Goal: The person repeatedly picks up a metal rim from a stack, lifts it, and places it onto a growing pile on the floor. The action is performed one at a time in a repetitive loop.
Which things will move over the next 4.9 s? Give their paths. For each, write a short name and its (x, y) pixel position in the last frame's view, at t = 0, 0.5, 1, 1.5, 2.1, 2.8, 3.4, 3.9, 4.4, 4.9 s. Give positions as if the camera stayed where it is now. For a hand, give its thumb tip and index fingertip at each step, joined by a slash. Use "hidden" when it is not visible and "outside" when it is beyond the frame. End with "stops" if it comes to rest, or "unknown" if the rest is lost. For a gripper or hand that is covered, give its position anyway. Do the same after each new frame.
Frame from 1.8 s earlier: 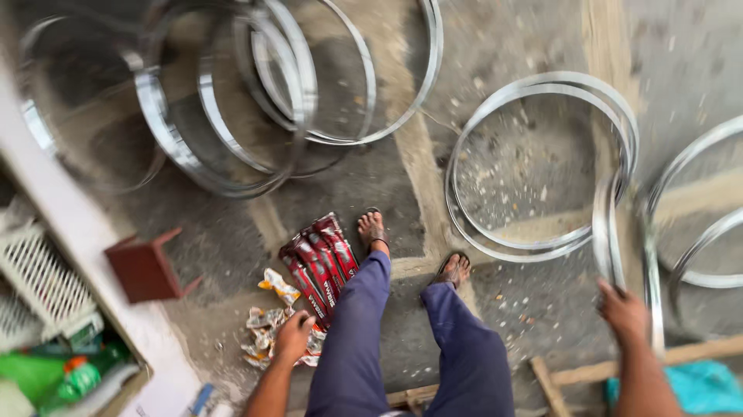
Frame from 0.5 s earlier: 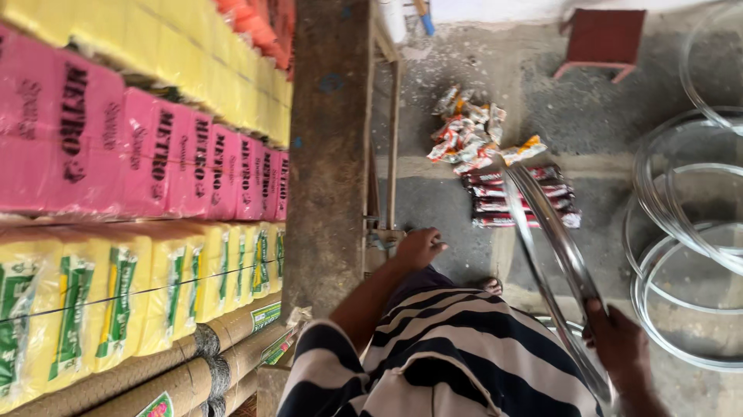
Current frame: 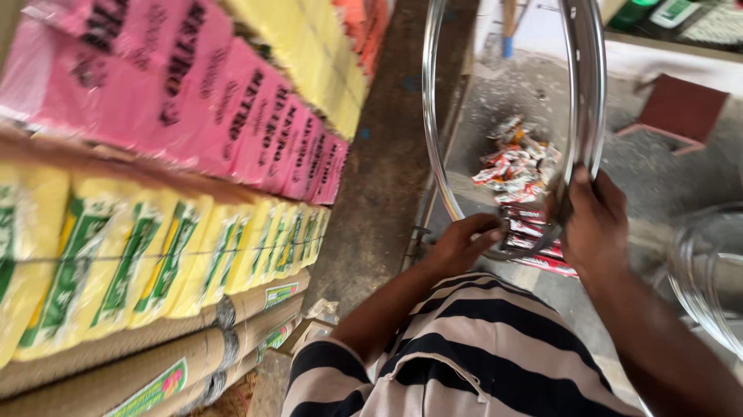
shiny chrome bicycle wheel rim: (512, 104) (412, 105) (411, 92) (412, 84) (411, 91) (418, 74) (413, 53) (415, 58) (429, 85) (432, 74)
left hand: (497, 236)/(499, 224) (433, 158)/(452, 166) (405, 121)/(442, 124) (390, 108)/(440, 111) (412, 121)/(440, 118) (433, 157)/(422, 158) (419, 141)/(420, 135) (420, 149)/(423, 141) (459, 178)/(451, 167) (458, 181)/(451, 168)
right hand: (579, 173)/(562, 181) (453, 188)/(463, 184) (438, 195)/(447, 200) (428, 221)/(456, 226) (437, 233)/(446, 228) (442, 219)/(448, 207) (512, 157)/(513, 148) (512, 166)/(510, 159) (518, 137)/(511, 128) (494, 116)/(479, 115)

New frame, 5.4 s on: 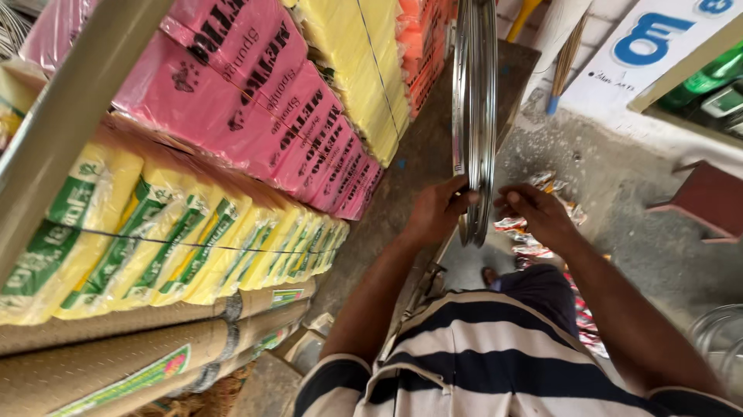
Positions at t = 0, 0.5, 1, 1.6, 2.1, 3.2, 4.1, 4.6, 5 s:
shiny chrome bicycle wheel rim: (475, 114) (480, 115) (485, 78) (532, 122) (491, 163) (481, 170) (473, 172) (522, 156) (517, 119)
left hand: (476, 195)/(469, 191) (468, 163)/(473, 154) (436, 199)/(434, 191) (417, 172)/(415, 168) (397, 134)/(392, 140) (395, 141)/(387, 152) (389, 145)/(381, 157) (488, 198)/(489, 195) (537, 232)/(528, 228)
right hand: (513, 195)/(502, 191) (467, 205)/(478, 192) (482, 133)/(513, 95) (622, 141)/(634, 136) (575, 208)/(577, 209) (562, 187)/(571, 202) (554, 179)/(564, 197) (621, 156)/(627, 164) (589, 121)/(568, 114)

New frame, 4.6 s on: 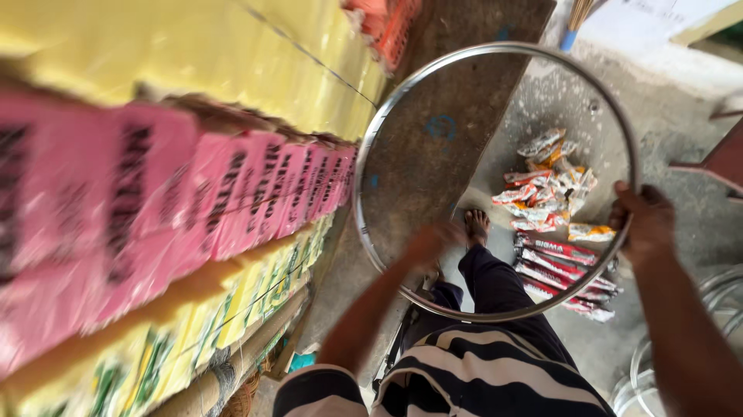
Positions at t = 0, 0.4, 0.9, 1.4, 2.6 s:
shiny chrome bicycle wheel rim: (497, 181) (474, 202) (447, 220) (443, 221) (461, 218)
left hand: (458, 240)/(460, 233) (504, 366)/(495, 347) (484, 324)/(482, 312) (479, 329)/(471, 300) (472, 315)/(479, 297)
right hand: (617, 185)/(625, 193) (571, 188)/(545, 171) (440, 340)/(443, 326) (435, 341)/(447, 327) (440, 333)/(453, 322)

